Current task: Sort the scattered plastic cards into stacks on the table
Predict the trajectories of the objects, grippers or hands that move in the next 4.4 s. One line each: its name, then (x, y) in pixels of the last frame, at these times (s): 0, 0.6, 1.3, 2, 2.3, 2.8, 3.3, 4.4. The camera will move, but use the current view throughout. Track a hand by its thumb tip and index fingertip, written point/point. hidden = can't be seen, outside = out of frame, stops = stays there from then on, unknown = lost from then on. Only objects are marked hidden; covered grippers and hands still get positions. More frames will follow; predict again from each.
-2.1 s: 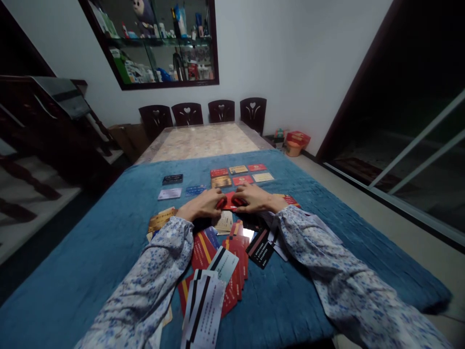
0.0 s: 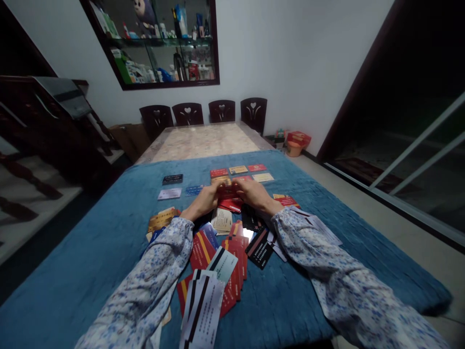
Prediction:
small stack of red plastic cards: (227, 192) (228, 193) (229, 192) (231, 193) (235, 190) (248, 181) (256, 170) (257, 167)
left hand: (218, 198)/(228, 186) (219, 199)/(229, 187) (221, 201)/(227, 184) (223, 201)/(227, 188) (228, 197)/(230, 189) (240, 187)/(239, 184) (249, 177)/(248, 174) (252, 171)/(250, 170)
right hand: (236, 195)/(231, 184) (238, 194)/(232, 185) (237, 198)/(232, 183) (241, 197)/(237, 189) (244, 197)/(242, 189) (260, 185)/(254, 181) (266, 175)/(261, 171) (265, 170)/(260, 167)

